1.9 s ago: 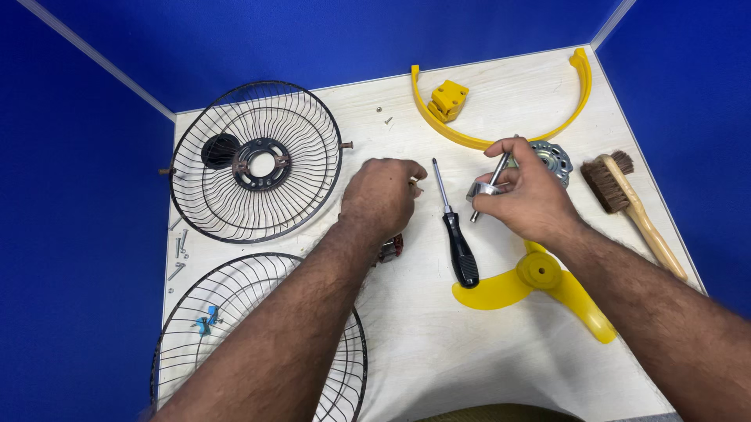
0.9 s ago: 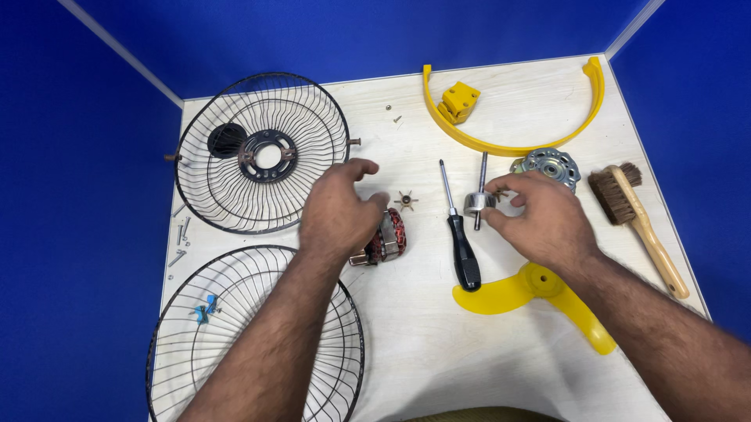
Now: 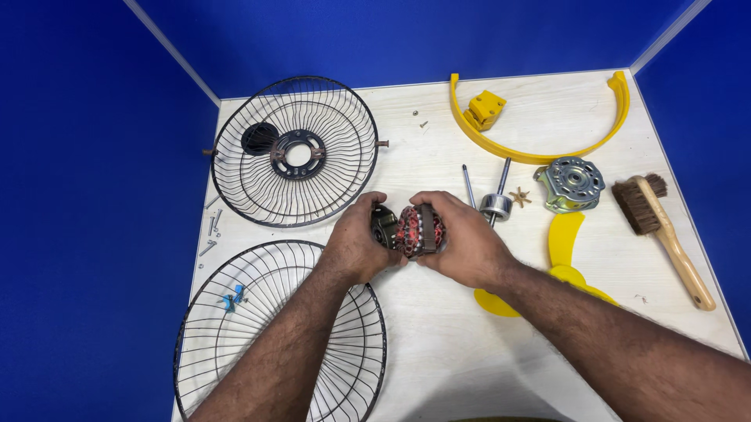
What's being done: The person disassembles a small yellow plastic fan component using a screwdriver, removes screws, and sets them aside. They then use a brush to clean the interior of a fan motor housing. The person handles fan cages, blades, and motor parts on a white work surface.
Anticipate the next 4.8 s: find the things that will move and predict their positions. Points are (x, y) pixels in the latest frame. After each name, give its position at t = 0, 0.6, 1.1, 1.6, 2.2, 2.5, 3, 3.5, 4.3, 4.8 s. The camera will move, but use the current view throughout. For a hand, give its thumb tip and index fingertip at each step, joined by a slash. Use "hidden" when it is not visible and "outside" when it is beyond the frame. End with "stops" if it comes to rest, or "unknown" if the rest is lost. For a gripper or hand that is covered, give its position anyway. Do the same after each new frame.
motor stator with red windings: (421, 231) (511, 198) (487, 238) (449, 273) (450, 258) stops
brass-colored motor housing: (385, 227) (399, 244) (400, 241) (382, 218) stops
small yellow plastic block: (485, 110) (485, 110) (485, 110) (485, 110) (485, 110) (485, 110) (485, 110) (485, 110) (482, 95) (447, 164)
black wire fan cage with small center ring: (282, 333) (282, 333) (282, 333) (284, 323) (280, 313) (295, 303) (287, 311) stops
left hand: (407, 261)/(381, 198) (412, 258)/(374, 213) (405, 278)/(404, 215) (381, 292)/(320, 234) (375, 275)/(310, 246) (373, 273)/(327, 261) (391, 245)/(374, 233) (402, 228)/(385, 219) (420, 225)/(405, 213) (426, 175)/(418, 160)
right hand: (419, 261)/(415, 200) (527, 215)/(511, 180) (493, 226)/(472, 220) (455, 307)/(438, 240) (457, 275)/(466, 225) (517, 249)/(528, 228) (533, 210)/(544, 200) (495, 122)/(507, 98) (485, 123)/(496, 89) (458, 190)/(457, 174)

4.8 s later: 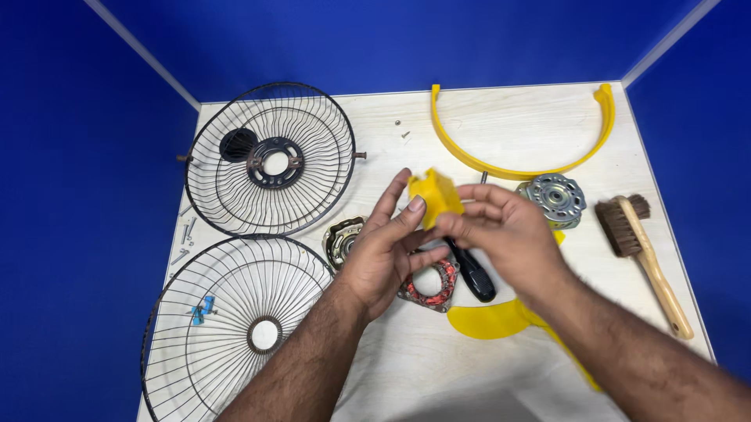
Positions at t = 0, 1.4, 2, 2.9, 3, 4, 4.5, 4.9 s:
small yellow plastic block: (434, 198) (407, 241) (412, 242) (409, 243) (414, 248) (413, 245) (414, 228) (423, 230)
black-handled screwdriver: (461, 257) (561, 218) (525, 233) (519, 230) (523, 227) (520, 215) (530, 223) (537, 227)
left hand: (415, 201)/(412, 180) (378, 220)/(413, 204) (385, 221)/(411, 205) (379, 218)/(413, 210) (383, 224)/(417, 218) (384, 220)/(413, 210) (397, 205)/(405, 191) (415, 211)/(412, 190)
right hand: (450, 217)/(451, 197) (634, 209)/(618, 193) (563, 230)/(569, 204) (569, 228)/(563, 212) (580, 203)/(570, 213) (596, 193)/(574, 191) (611, 202)/(587, 208) (623, 208)/(603, 224)

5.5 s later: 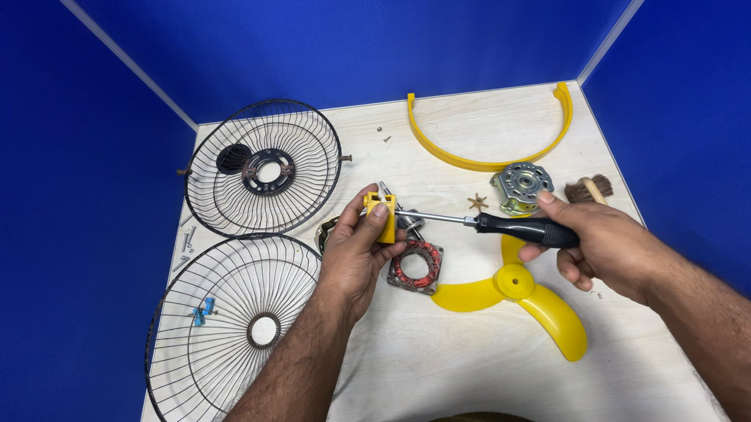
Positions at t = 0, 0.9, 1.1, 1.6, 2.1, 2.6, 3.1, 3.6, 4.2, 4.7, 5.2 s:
small yellow plastic block: (381, 218) (388, 219) (389, 218) (387, 215) (392, 218) (392, 221) (389, 219) (393, 224) (391, 223) (402, 224) (406, 220)
black-handled screwdriver: (489, 224) (496, 239) (496, 243) (493, 250) (494, 252) (496, 260) (494, 250) (500, 213) (496, 205) (508, 203) (512, 222)
left hand: (378, 206)/(375, 191) (390, 208)/(382, 190) (390, 208)/(383, 189) (388, 205)/(385, 187) (392, 209)/(388, 190) (392, 209)/(389, 189) (388, 208)/(388, 191) (391, 213)/(389, 199) (388, 212)/(383, 201) (410, 217)/(392, 195) (434, 221)/(406, 188)
right hand: (547, 202)/(537, 233) (543, 228)/(530, 262) (528, 234)/(522, 267) (523, 251)/(529, 278) (517, 263)/(513, 275) (527, 272)/(514, 270) (524, 266)/(514, 261) (556, 204)/(560, 191) (589, 184)/(566, 180) (610, 179)/(582, 185) (590, 201)/(564, 207)

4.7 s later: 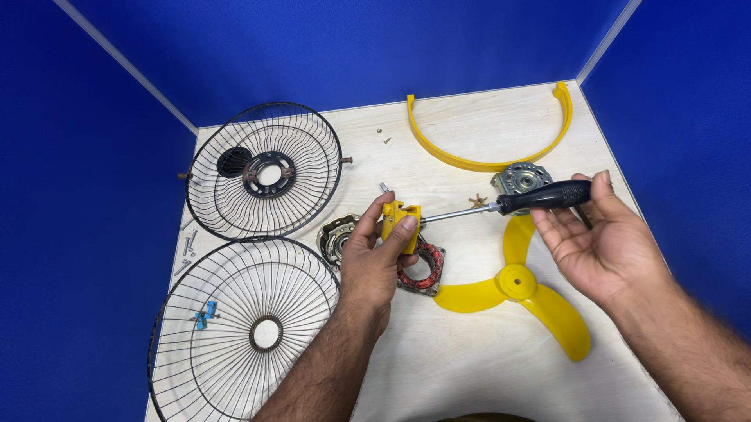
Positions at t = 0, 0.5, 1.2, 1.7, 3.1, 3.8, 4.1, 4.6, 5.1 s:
black-handled screwdriver: (507, 204) (510, 223) (503, 183) (481, 173) (478, 192) (482, 194) (475, 198) (487, 193) (482, 194)
left hand: (410, 218)/(391, 197) (434, 223)/(405, 190) (368, 205)/(394, 203) (382, 219)/(423, 216) (371, 212)/(402, 215) (376, 214)/(394, 219) stops
right hand: (607, 180)/(579, 186) (588, 202)/(562, 208) (596, 163)/(593, 144) (527, 178)/(569, 102) (509, 212)/(577, 148) (510, 215)/(568, 141) (489, 229)/(533, 156) (518, 215)/(574, 149) (509, 215)/(562, 156)

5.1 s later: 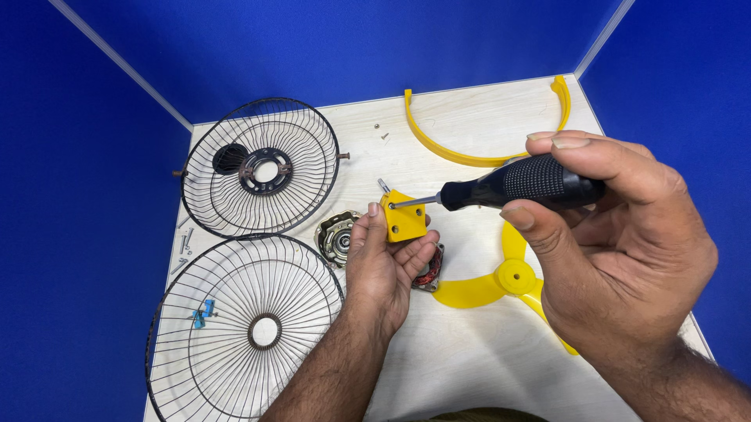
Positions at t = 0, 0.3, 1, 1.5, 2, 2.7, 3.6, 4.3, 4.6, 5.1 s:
small yellow plastic block: (404, 217) (404, 219) (401, 220) (401, 218) (403, 220) (398, 222) (398, 220) (399, 220) (397, 218) (387, 216)
black-handled screwdriver: (487, 190) (483, 195) (486, 188) (488, 167) (502, 173) (503, 167) (501, 167) (506, 166) (508, 176) (497, 191)
left hand: (372, 208)/(390, 212) (373, 208)/(389, 214) (374, 211)/(388, 217) (375, 210)/(385, 213) (373, 210)/(380, 208) (371, 212)/(385, 207) (371, 211)/(383, 207) (373, 210)/(387, 207) (371, 207)/(384, 204) (364, 207)/(373, 201)
right hand: (515, 212)/(571, 151) (518, 221)/(565, 163) (520, 214)/(546, 138) (531, 194)/(593, 108) (554, 165)/(600, 107) (579, 150)/(603, 101) (583, 157)/(618, 95) (575, 140)/(603, 93) (588, 142)/(600, 96) (565, 162)/(569, 161)

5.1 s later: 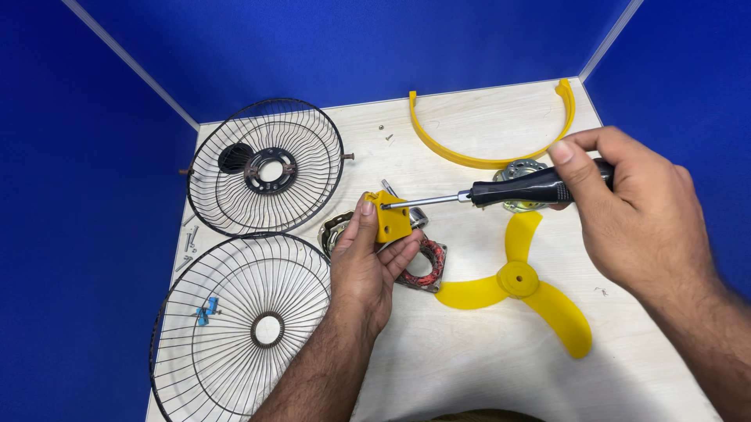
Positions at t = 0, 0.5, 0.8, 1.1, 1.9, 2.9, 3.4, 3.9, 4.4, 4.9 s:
black-handled screwdriver: (499, 192) (508, 227) (507, 216) (513, 229) (510, 223) (512, 222) (511, 224) (510, 226) (511, 230) (515, 232)
left hand: (366, 207)/(375, 201) (380, 207)/(377, 194) (383, 209)/(379, 196) (384, 205)/(380, 191) (382, 202)/(377, 187) (382, 208)/(378, 193) (385, 207)/(379, 192) stops
right hand: (567, 163)/(571, 163) (553, 201)/(568, 235) (549, 247)/(548, 234) (544, 214)/(561, 254) (548, 217)/(550, 243) (560, 183)/(549, 215) (545, 228)/(537, 228) (545, 257)/(536, 243) (552, 254)/(537, 236) (543, 242)/(541, 235)

